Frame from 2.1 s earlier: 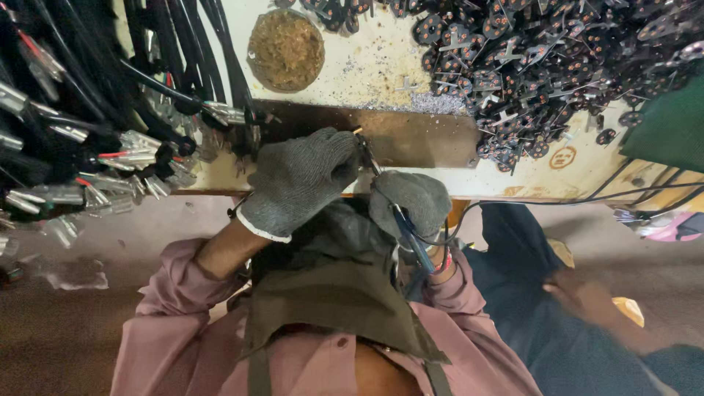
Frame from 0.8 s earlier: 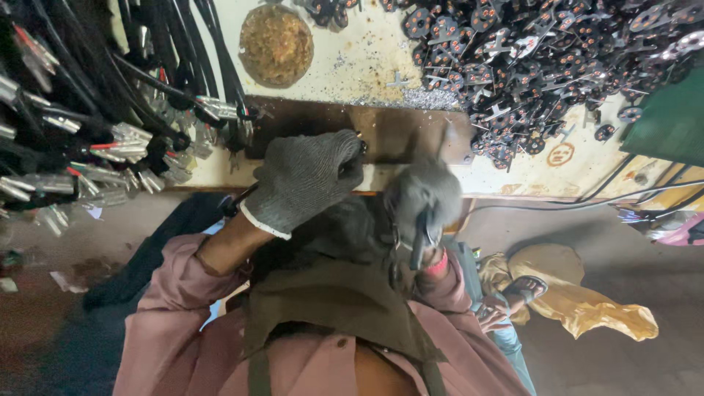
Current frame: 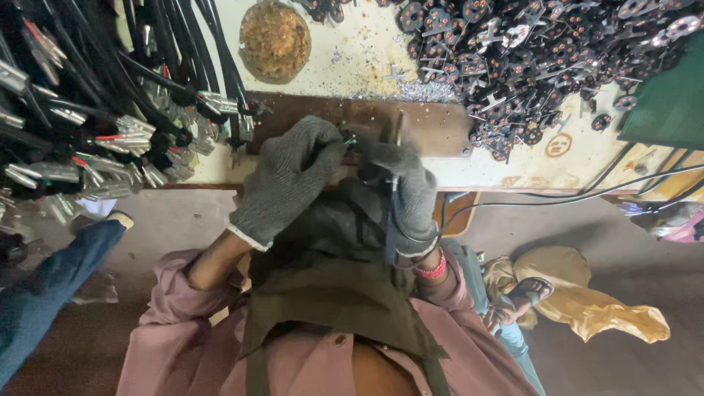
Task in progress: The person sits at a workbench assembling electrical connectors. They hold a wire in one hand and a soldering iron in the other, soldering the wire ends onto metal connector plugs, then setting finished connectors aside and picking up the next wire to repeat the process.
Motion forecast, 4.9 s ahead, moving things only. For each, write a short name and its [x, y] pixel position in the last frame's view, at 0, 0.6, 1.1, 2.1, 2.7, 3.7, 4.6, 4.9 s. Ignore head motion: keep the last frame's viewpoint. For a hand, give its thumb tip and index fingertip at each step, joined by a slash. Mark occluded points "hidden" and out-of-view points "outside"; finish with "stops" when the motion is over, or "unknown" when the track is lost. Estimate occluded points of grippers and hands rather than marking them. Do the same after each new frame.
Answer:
soldering iron with blue handle: [394, 189] [415, 189] [408, 192] [418, 188] [419, 200] [396, 184] [397, 183] [428, 203]
black cable with red and green wires: [339, 150] [349, 156] [350, 161] [358, 168] [365, 162] [353, 169] [347, 154] [241, 196]
round black connector with metal tab: [349, 137] [351, 120] [353, 122] [356, 128] [367, 138] [355, 138] stops
left hand: [342, 149]/[337, 141] [347, 169]/[346, 156] [347, 164]/[343, 153] [344, 174]/[345, 158] [357, 168]/[354, 161] [338, 175]/[340, 161] [346, 150]/[341, 143] [347, 149]/[340, 143]
right hand: [384, 165]/[380, 152] [366, 172]/[381, 164] [368, 175]/[388, 158] [419, 163]/[421, 145] [378, 175]/[406, 167] [367, 158]/[377, 152] [359, 154]/[367, 131] [374, 169]/[382, 159]

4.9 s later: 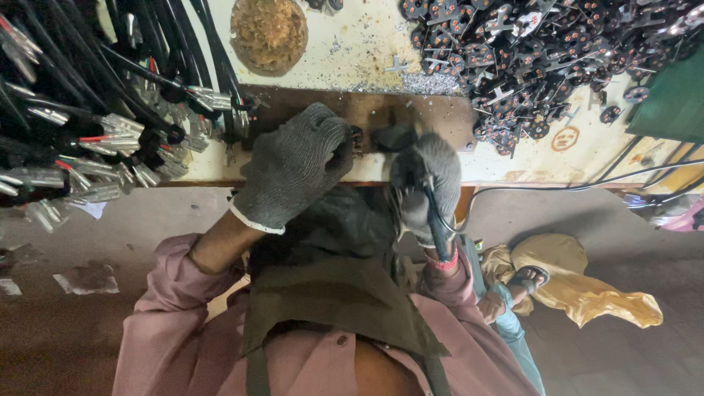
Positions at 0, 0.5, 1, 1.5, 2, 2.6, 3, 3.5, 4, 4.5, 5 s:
soldering iron with blue handle: [430, 198] [389, 213] [392, 209] [399, 207] [397, 211] [397, 210] [396, 206] [446, 192] [463, 107] [469, 167] [410, 159]
round black connector with metal tab: [355, 137] [356, 135] [357, 134] [359, 134] [357, 135] [360, 135] [358, 134] [358, 136] [331, 128] stops
left hand: [347, 143]/[340, 136] [349, 151]/[340, 145] [351, 161]/[346, 143] [352, 153]/[346, 139] [353, 159]/[346, 143] [353, 165]/[347, 147] [351, 165]/[346, 145] [350, 154]/[342, 146] [320, 136]/[313, 140] stops
right hand: [375, 163]/[383, 152] [375, 200]/[377, 186] [365, 193]/[380, 181] [375, 186]/[382, 176] [370, 198]/[385, 183] [378, 199]/[379, 177] [369, 190]/[378, 178] [424, 173]/[439, 161] [435, 85]/[463, 69] [446, 106]/[463, 98] [396, 152]/[400, 118]

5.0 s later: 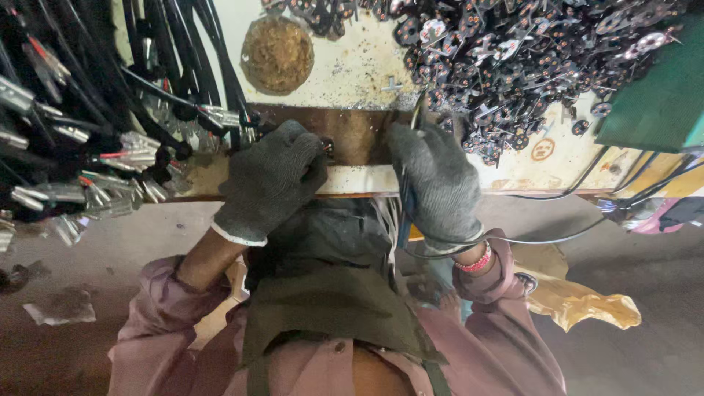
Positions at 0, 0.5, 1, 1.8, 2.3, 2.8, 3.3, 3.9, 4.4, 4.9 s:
soldering iron with blue handle: [405, 171] [442, 202] [417, 204] [425, 184] [386, 183] [408, 186] [420, 183] [405, 221] [477, 199] [418, 211]
round black connector with metal tab: [327, 147] [322, 152] [362, 156] hidden hidden hidden hidden hidden hidden hidden
black cable with red and green wires: hidden hidden hidden hidden hidden hidden [135, 142] [286, 142] [370, 192] [337, 153]
left hand: [319, 156]/[314, 153] [314, 158]/[307, 161] [351, 175]/[346, 166] [421, 135]/[431, 59] [162, 73]/[116, 59] [180, 32]/[153, 34] outside [276, 161]/[314, 168] [338, 210]/[346, 197] [333, 168]/[333, 149]
right hand: [391, 165]/[395, 133] [421, 177]/[425, 156] [393, 196]/[389, 183] [412, 157]/[399, 166] [370, 161]/[370, 140] [397, 169]/[397, 146] [413, 156]/[418, 147] [406, 220]/[402, 183] [427, 162]/[426, 146] [404, 167]/[401, 158]

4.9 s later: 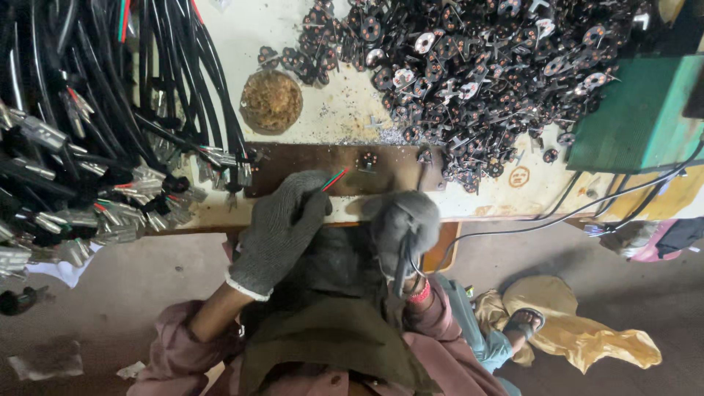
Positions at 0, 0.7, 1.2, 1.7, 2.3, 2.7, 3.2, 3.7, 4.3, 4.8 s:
soldering iron with blue handle: [407, 236] [399, 220] [397, 220] [402, 230] [402, 225] [406, 228] [390, 206] [381, 213] [394, 244] [381, 244]
round black connector with metal tab: [367, 161] [367, 161] [367, 161] [367, 161] [367, 161] [367, 161] [366, 163] [342, 170] [345, 167] [346, 165]
black cable with red and green wires: [328, 185] [337, 204] [343, 204] [344, 218] [346, 214] [349, 208] [243, 127] [330, 182] [231, 243] [237, 238]
left hand: [324, 198]/[324, 181] [331, 214]/[330, 199] [334, 211]/[336, 201] [332, 224]/[329, 213] [336, 225]/[337, 212] [339, 222]/[340, 216] [254, 110]/[248, 118] [329, 184]/[322, 180] [338, 191]/[334, 181] [343, 202]/[340, 187]
right hand: [391, 196]/[388, 188] [356, 206]/[384, 185] [350, 211]/[376, 191] [352, 231]/[369, 210] [364, 218]/[390, 188] [359, 221]/[374, 204] [365, 183]/[388, 179] [347, 189]/[364, 179] [379, 223]/[381, 218] [361, 225]/[369, 216]

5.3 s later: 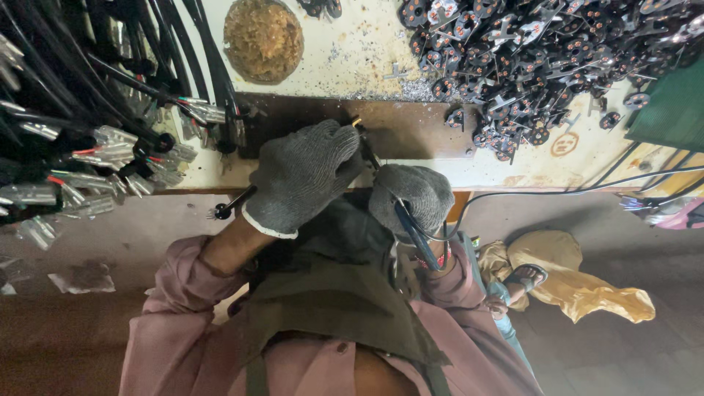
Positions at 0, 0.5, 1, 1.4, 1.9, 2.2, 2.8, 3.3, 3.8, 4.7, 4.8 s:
soldering iron with blue handle: [399, 209] [403, 210] [404, 209] [401, 209] [393, 214] [395, 213] [454, 236] [414, 184] [387, 192] [404, 184] [403, 182]
round black connector with metal tab: [357, 126] [356, 128] [357, 132] [360, 127] [354, 141] [354, 137] [342, 138] [347, 148] [326, 136] [340, 129] [341, 128]
black cable with red and green wires: [236, 201] [237, 201] [236, 201] [237, 201] [235, 202] [232, 206] [220, 200] [225, 200] [315, 150] [340, 156] [340, 155]
left hand: [355, 157]/[350, 144] [352, 152]/[348, 143] [353, 168]/[348, 151] [354, 164]/[349, 148] [350, 168]/[346, 150] [351, 166]/[342, 156] [337, 155]/[329, 153] [346, 165]/[332, 156] [315, 148]/[313, 145] [332, 163]/[332, 151] [334, 163]/[333, 151]
right hand: [378, 184]/[386, 179] [374, 189]/[384, 179] [370, 195]/[379, 182] [381, 176]/[385, 178] [372, 199]/[383, 184] [377, 194]/[386, 183] [419, 215]/[412, 216] [378, 161]/[381, 153] [358, 178]/[362, 158] [364, 159]/[380, 140] [360, 160]/[385, 141]

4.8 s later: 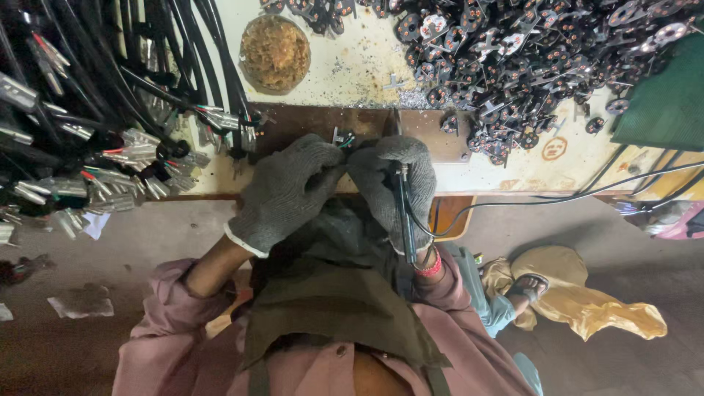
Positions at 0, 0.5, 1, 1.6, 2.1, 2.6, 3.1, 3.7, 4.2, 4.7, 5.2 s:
soldering iron with blue handle: [404, 189] [417, 187] [445, 193] [411, 196] [401, 188] [400, 184] [411, 216] [403, 214] stops
round black connector with metal tab: [343, 139] [359, 142] [269, 116] [318, 131] [359, 148] stops
black cable with red and green wires: [343, 164] [358, 164] [284, 145] [328, 160] [235, 202] [241, 204] stops
left hand: [338, 170]/[337, 159] [351, 173]/[350, 163] [279, 151]/[276, 152] [314, 165]/[314, 157] [351, 163]/[347, 153] [352, 152]/[348, 143] [354, 155]/[347, 144] [357, 174]/[355, 152] [357, 164]/[352, 147] [357, 179]/[358, 155] [355, 176]/[350, 156]
right hand: [362, 170]/[385, 150] [393, 166]/[406, 149] [426, 161]/[454, 148] [374, 168]/[388, 158] [372, 161]/[375, 145] [363, 166]/[371, 144] [386, 195]/[388, 187] [380, 194]/[387, 191] [383, 193]/[388, 188] [374, 203]/[380, 190] [380, 199]/[387, 193]

